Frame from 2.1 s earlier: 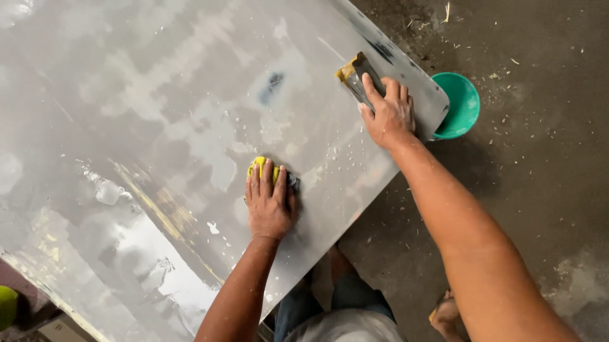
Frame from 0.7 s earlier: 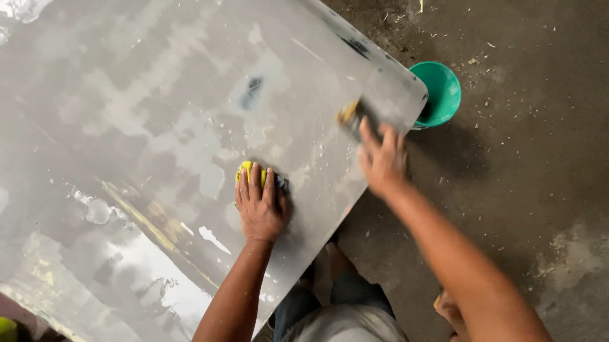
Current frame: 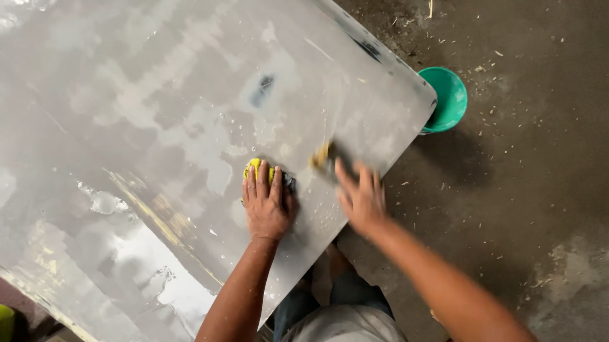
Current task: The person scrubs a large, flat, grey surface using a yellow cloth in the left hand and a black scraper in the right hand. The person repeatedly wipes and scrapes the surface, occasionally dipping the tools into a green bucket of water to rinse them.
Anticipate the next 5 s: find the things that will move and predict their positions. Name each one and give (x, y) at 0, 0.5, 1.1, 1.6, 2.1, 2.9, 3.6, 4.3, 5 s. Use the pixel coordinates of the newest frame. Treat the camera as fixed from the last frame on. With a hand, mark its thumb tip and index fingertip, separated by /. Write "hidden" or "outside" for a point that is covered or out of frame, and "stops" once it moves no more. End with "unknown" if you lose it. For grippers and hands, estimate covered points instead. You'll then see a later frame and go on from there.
yellow cloth: (264, 174) (262, 173) (258, 174) (247, 191) (235, 204) (173, 225) (154, 283) (171, 340) outside
black sanding block with sandpaper: (339, 171) (345, 90) (359, 96) (322, 161) (303, 231) (276, 247) (248, 267) (211, 335) (153, 287)
left hand: (287, 191)/(278, 166) (286, 194)/(278, 168) (283, 194)/(274, 167) (266, 210)/(261, 182) (254, 218)/(246, 195) (201, 242)/(187, 217) (176, 293)/(159, 273) (191, 334)/(169, 323) outside
right hand: (339, 194)/(337, 161) (338, 111)/(341, 77) (352, 125)/(355, 92) (323, 182)/(321, 151) (309, 252)/(300, 228) (281, 268)/(271, 243) (253, 283)/(241, 258) outside/(199, 331) (155, 300)/(138, 269)

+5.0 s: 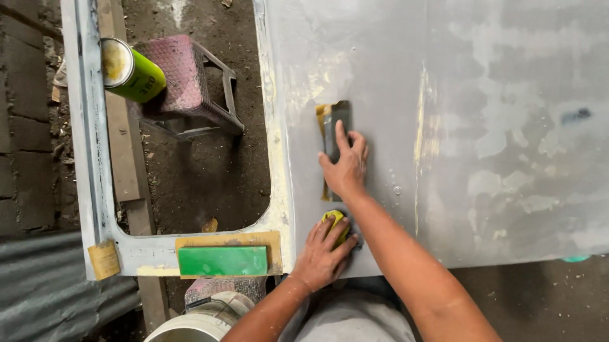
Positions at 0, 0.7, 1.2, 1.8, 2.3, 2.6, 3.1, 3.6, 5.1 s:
yellow cloth: (335, 228) (398, 185) (406, 175) (326, 241) (415, 165) (417, 157) (413, 154) (420, 161) (445, 185)
black sanding block with sandpaper: (336, 144) (309, 113) (334, 240) (311, 168) (319, 122) (339, 178) (291, 78) (360, 244) (388, 227)
left hand: (344, 260)/(354, 235) (311, 131)/(311, 99) (319, 256)/(341, 233) (312, 188)/(313, 159) (317, 140)/(323, 108) (334, 199)/(347, 171) (299, 96)/(296, 66) (344, 263)/(371, 240) (373, 249)/(399, 224)
right hand: (325, 155)/(342, 121) (381, 203)/(385, 181) (388, 187)/(401, 163) (328, 264)/(320, 239) (398, 180)/(414, 156) (400, 169)/(414, 146) (398, 166)/(415, 143) (409, 176)/(419, 155) (430, 199)/(444, 179)

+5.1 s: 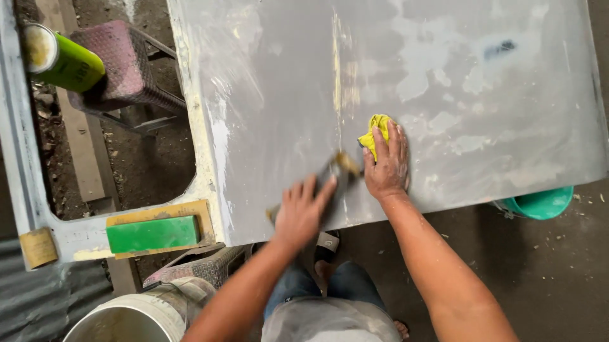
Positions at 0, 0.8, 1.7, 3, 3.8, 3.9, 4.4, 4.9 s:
yellow cloth: (378, 134) (378, 133) (366, 96) (369, 72) (363, 66) (342, 51) (194, 67) (221, 67)
black sanding block with sandpaper: (324, 182) (300, 98) (287, 66) outside (216, 16) (240, 91) (257, 162) (257, 162)
left hand: (313, 208)/(332, 177) (299, 117)/(307, 85) (282, 102)/(289, 58) (316, 13)/outside (214, 42)/(212, 4) (235, 122)/(236, 85) (258, 188)/(257, 157) (258, 188)/(255, 155)
right hand: (366, 151)/(376, 128) (367, 149)/(378, 127) (355, 114)/(364, 89) (354, 90)/(367, 66) (353, 82)/(364, 58) (333, 68)/(340, 44) (198, 84)/(187, 70) (237, 90)/(218, 65)

